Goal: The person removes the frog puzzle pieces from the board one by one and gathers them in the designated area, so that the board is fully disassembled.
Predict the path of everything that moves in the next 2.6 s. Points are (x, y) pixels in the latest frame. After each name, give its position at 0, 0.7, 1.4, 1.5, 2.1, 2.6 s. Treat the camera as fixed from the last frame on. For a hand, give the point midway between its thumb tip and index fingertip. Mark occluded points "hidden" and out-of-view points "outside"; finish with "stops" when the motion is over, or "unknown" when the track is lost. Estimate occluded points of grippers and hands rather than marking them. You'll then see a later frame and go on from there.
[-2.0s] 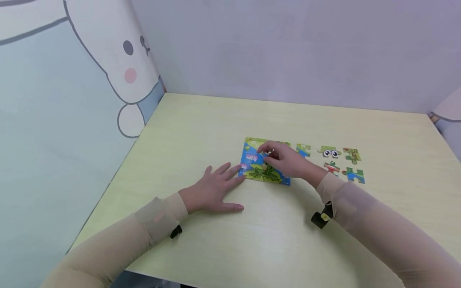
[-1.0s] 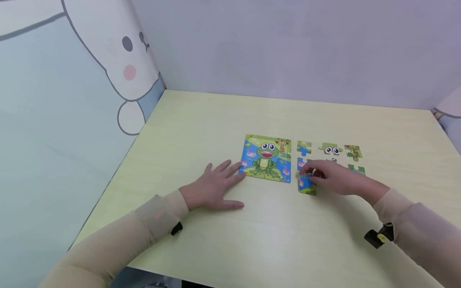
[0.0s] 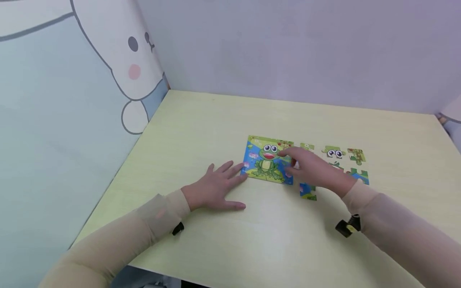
right hand: (283, 164) (268, 167) (267, 170) (267, 169) (265, 169) (275, 168)

